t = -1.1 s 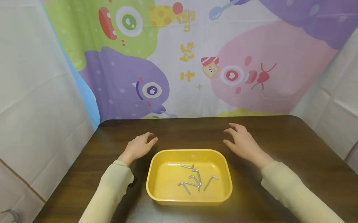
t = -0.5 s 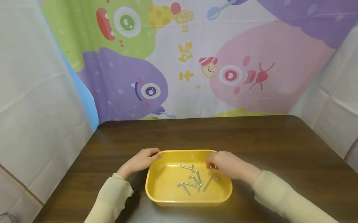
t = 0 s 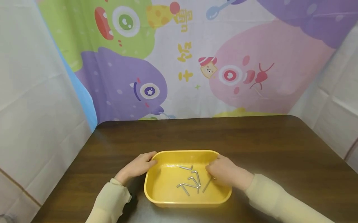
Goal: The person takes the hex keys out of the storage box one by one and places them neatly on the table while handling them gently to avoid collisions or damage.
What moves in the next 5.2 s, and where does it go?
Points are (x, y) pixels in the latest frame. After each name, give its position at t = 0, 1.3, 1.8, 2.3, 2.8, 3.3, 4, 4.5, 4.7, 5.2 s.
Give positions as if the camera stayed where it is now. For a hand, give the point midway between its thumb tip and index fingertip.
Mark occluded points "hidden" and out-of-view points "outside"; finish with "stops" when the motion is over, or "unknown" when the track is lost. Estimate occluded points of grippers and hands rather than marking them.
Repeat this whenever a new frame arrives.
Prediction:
silver hex key: (208, 184) (215, 190) (208, 185) (203, 182) (202, 176) (206, 171) (215, 164) (225, 161) (231, 160) (239, 163)
right hand: (211, 172) (209, 172) (207, 170) (202, 169) (201, 168) (204, 165) (211, 155) (218, 150) (221, 149) (226, 150)

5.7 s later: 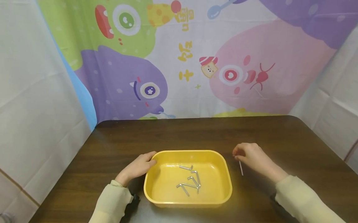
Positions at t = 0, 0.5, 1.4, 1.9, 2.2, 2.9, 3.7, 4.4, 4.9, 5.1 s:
right hand: (230, 154) (232, 158) (231, 159) (232, 159) (232, 159) (223, 151) (198, 161) (192, 170) stops

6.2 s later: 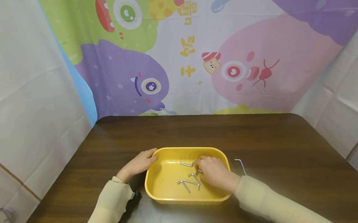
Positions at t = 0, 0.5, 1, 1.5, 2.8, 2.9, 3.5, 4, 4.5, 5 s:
silver hex key: (198, 172) (201, 170) (201, 168) (204, 163) (216, 152) (218, 151) (228, 150) (237, 151) (243, 155) (246, 158)
right hand: (196, 168) (201, 165) (202, 164) (203, 160) (211, 145) (212, 145) (222, 141) (230, 142) (235, 146) (239, 149)

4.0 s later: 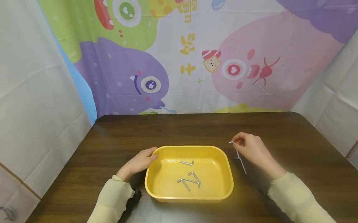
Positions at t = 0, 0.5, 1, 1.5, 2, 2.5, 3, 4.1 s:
silver hex key: (237, 149) (243, 154) (246, 157) (249, 161) (251, 162) stops
right hand: (230, 141) (235, 145) (239, 147) (242, 153) (244, 155) (245, 155) (245, 156) (244, 151)

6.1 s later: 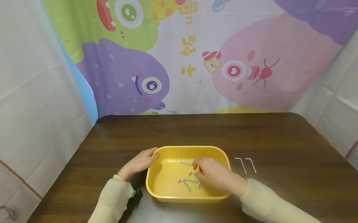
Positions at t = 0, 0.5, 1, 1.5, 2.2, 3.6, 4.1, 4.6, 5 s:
silver hex key: (195, 176) (195, 176) (195, 177) (198, 180) (201, 182) (204, 173) (212, 169) (222, 158) (233, 157)
right hand: (194, 167) (191, 170) (193, 173) (197, 174) (201, 175) (202, 168) (211, 163) (219, 151) (226, 147)

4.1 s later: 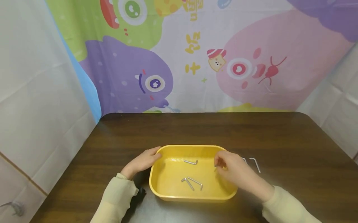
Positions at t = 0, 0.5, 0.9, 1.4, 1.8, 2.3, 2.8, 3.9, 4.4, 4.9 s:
silver hex key: (216, 169) (226, 158) (238, 157) hidden hidden hidden hidden hidden hidden hidden
right hand: (215, 163) (224, 151) (231, 147) (241, 147) (250, 150) (255, 155) (256, 156) (257, 157) (256, 157) (247, 150)

